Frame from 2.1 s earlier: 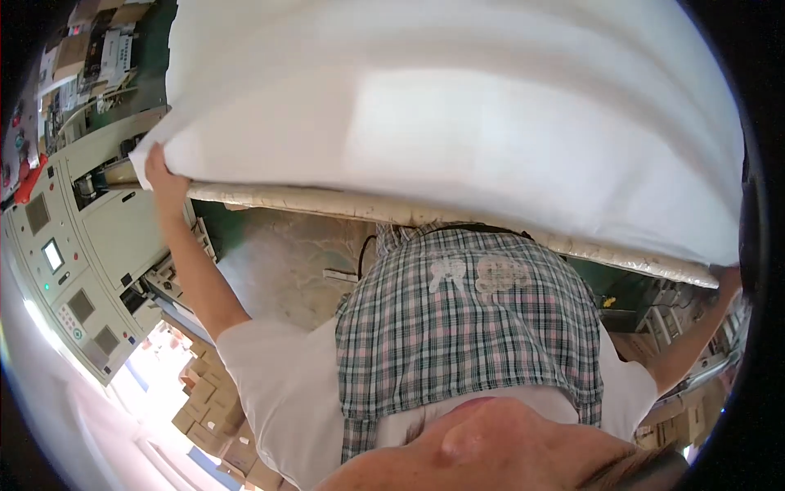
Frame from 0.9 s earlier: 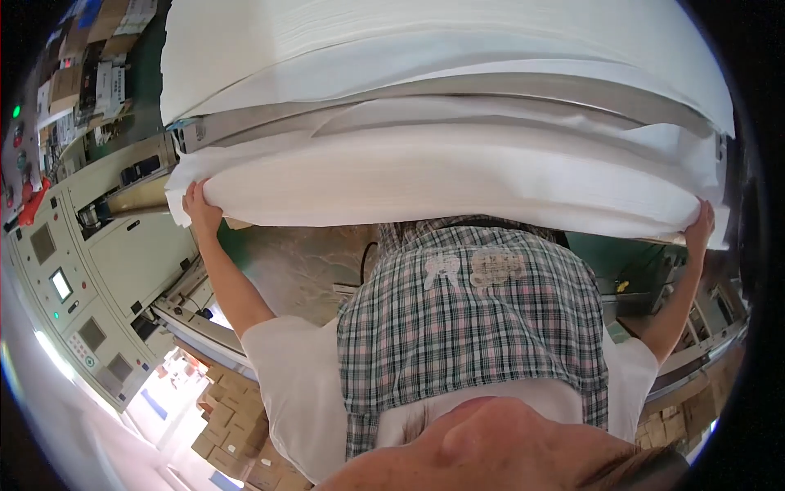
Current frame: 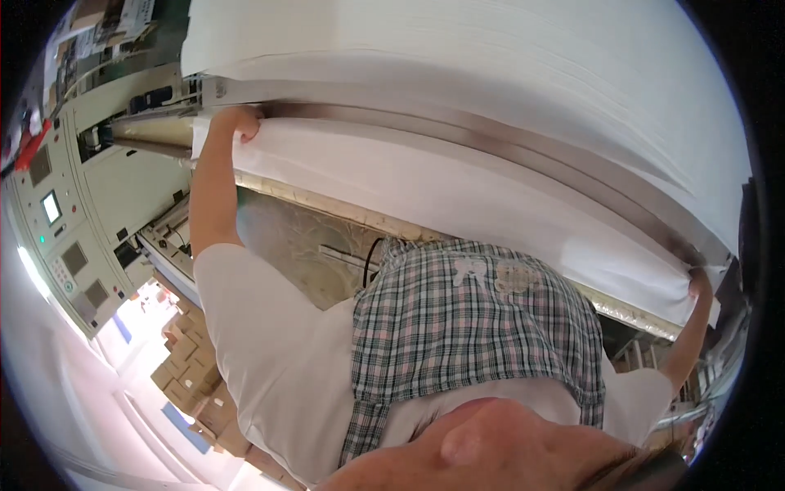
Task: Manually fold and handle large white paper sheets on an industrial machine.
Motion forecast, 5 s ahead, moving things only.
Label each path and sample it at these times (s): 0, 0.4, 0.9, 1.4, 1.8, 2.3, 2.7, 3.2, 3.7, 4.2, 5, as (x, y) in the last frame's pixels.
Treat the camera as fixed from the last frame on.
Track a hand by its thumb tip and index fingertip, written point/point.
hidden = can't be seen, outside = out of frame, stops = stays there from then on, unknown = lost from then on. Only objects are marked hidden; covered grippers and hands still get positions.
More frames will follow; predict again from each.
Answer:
long white paper bundle: (472, 190) (440, 188) (372, 151) (325, 155) (377, 160) (474, 175) (530, 202) (532, 209) (457, 202) (399, 183) (252, 171)
left hand: (240, 145)/(252, 133) (234, 155)/(235, 146) (208, 139)/(214, 136) (204, 160)/(198, 152) (240, 124)/(236, 113) (199, 111)/(196, 109) (329, 122)/(320, 110) (368, 140)/(356, 130) (542, 239)/(543, 191) (550, 249)/(556, 203) (461, 198)/(466, 160)
right hand: (689, 290)/(690, 271) (649, 228)/(649, 213) (357, 158)/(332, 143) (345, 173)/(329, 152) (345, 195)/(333, 180) (618, 253)/(618, 231) (660, 292)/(663, 288) (674, 264)/(673, 264) (618, 251)/(625, 230) (603, 213)/(605, 227) (509, 173)/(492, 178)

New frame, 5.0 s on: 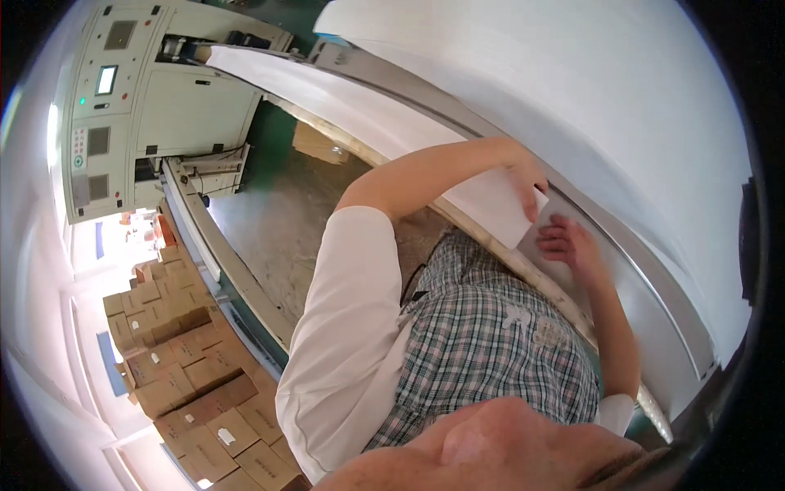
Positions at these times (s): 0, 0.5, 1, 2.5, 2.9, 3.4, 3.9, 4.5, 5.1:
long white paper bundle: (362, 119) (285, 80) (242, 60) (242, 60) hidden hidden hidden hidden hidden
long white paper bundle: hidden hidden (507, 95) (555, 127) (596, 178) (570, 169) (531, 158) (538, 181) (513, 226)
left hand: (530, 224)/(536, 202) (399, 125)/(410, 113) (326, 1)/(333, 3) (401, 65)/(409, 26) (379, 51)/(391, 13) (373, 44)/(382, 22) (313, 38)/(302, 18) (346, 64)/(356, 44) (326, 106)/(330, 85)
right hand: (572, 219)/(554, 222) (600, 208)/(579, 215) (604, 219)/(581, 227) (496, 84)/(515, 59) (683, 306)/(706, 261) (709, 355)/(720, 333) unknown

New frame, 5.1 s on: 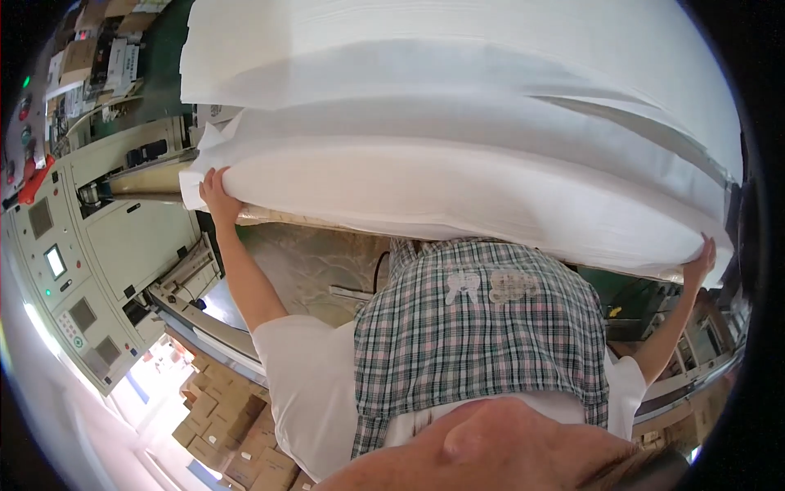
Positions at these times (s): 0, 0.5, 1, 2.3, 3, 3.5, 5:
long white paper bundle: (460, 187) (464, 179) (462, 143) (381, 129) (458, 153) (488, 161) (346, 198)
left hand: (235, 187)/(226, 168) (212, 184)/(215, 157) (249, 131)/(257, 122) (213, 152)/(206, 141) (270, 114)/(267, 120) (242, 135)/(238, 129) (289, 176)/(270, 161)
right hand: (698, 249)/(705, 233) (703, 252)/(702, 231) (706, 245)/(700, 231) (371, 164)/(360, 158) (426, 181)/(417, 161) (625, 202)/(629, 175) (612, 189)/(605, 165)

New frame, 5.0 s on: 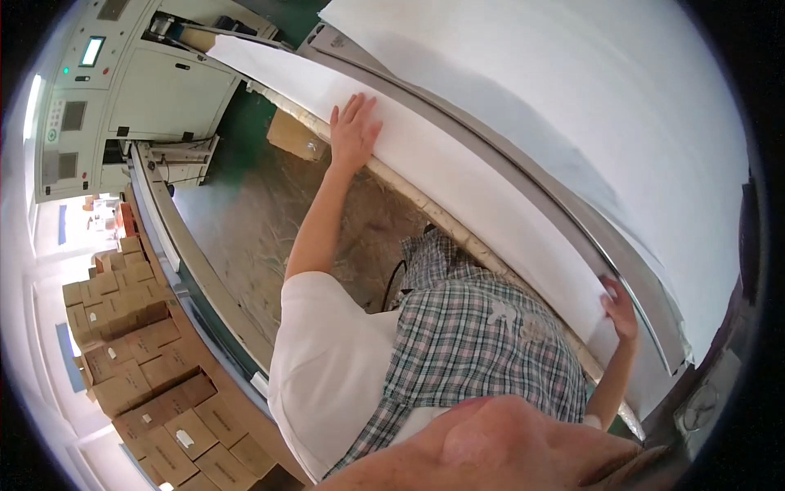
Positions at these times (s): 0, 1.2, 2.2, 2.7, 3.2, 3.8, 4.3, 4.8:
long white paper bundle: (429, 160) (191, 10) (191, 10) (191, 10) (191, 10) hidden hidden hidden
long white paper bundle: hidden (488, 93) (492, 92) (495, 103) (522, 132) (574, 192) (527, 180) (479, 221)
left hand: (376, 121)/(372, 98) outside/(345, 3) (335, 3)/(341, 7) (401, 49)/(409, 23) (399, 62)/(416, 29) (363, 50)/(382, 21) (357, 35)/(375, 17) (302, 49)/(308, 26)
right hand: (603, 296)/(604, 279) (558, 205)/(539, 209) (560, 211)/(542, 215) (502, 172)/(497, 180) (454, 73)/(473, 54) (662, 325)/(684, 288) (685, 354)/(696, 339) (669, 403)/(682, 397)

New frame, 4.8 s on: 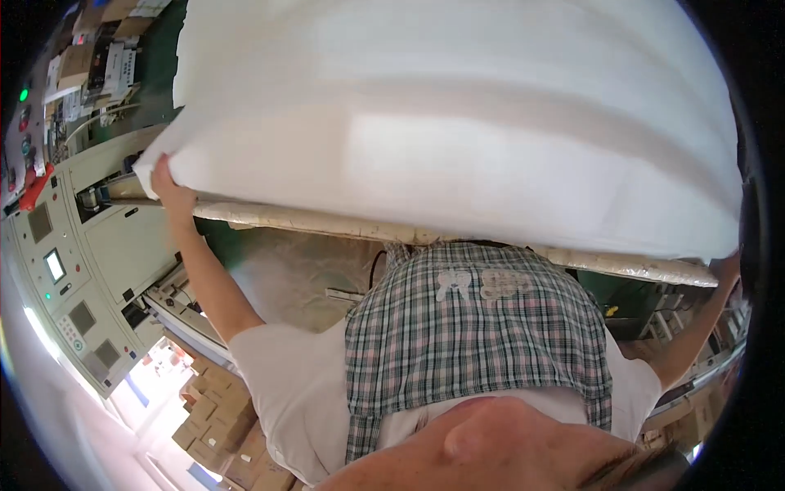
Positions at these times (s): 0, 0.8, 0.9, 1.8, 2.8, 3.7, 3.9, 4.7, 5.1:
long white paper bundle: (448, 172) (464, 139) (460, 154) (451, 157) (384, 181) (320, 162) (303, 160) (294, 161) (330, 154)
left hand: (191, 166)/(178, 148) (237, 142)/(228, 127) (237, 158)/(227, 142) (225, 144)/(235, 127) (259, 181)/(274, 157) (253, 152)/(266, 139) (240, 135)/(247, 122) (212, 167)/(218, 157) (211, 168)/(210, 164)
right hand: (733, 257)/(744, 246) (714, 219)/(720, 202) (715, 231)/(720, 213) (697, 216)/(695, 209) (316, 129)/(319, 124) (226, 144)/(226, 139) (281, 178)/(264, 163) (250, 163)/(256, 160) (276, 179)/(269, 176)

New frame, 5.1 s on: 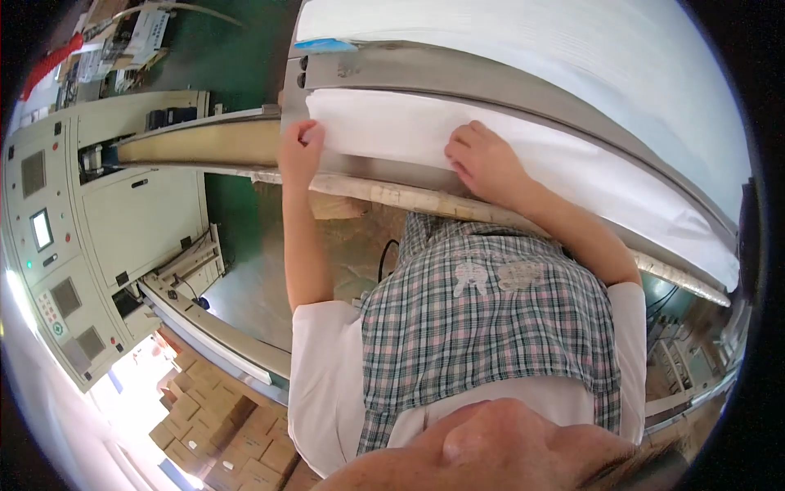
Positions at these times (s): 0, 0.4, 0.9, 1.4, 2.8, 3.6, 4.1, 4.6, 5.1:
long white paper bundle: (509, 150) (560, 172) (560, 174) (594, 183) (518, 178) (128, 131) stops
long white paper bundle: hidden hidden hidden hidden hidden hidden (514, 38) (512, 46) (566, 77)
left hand: (315, 126)/(311, 121) (423, 96)/(409, 96) (294, 106)/(287, 104) (425, 108)/(401, 103) (496, 182)/(485, 155) (293, 40)/(289, 39) (298, 11)/(310, 13) (395, 28)/(376, 13) (427, 67)/(422, 19)
right hand: (462, 161)/(457, 154) (506, 170)/(501, 160) (659, 213)/(668, 191) (690, 234)/(695, 208) (659, 218)/(652, 201) (601, 135)/(583, 149) (610, 138)/(590, 153) (592, 142)/(582, 161) (502, 46)/(500, 20)

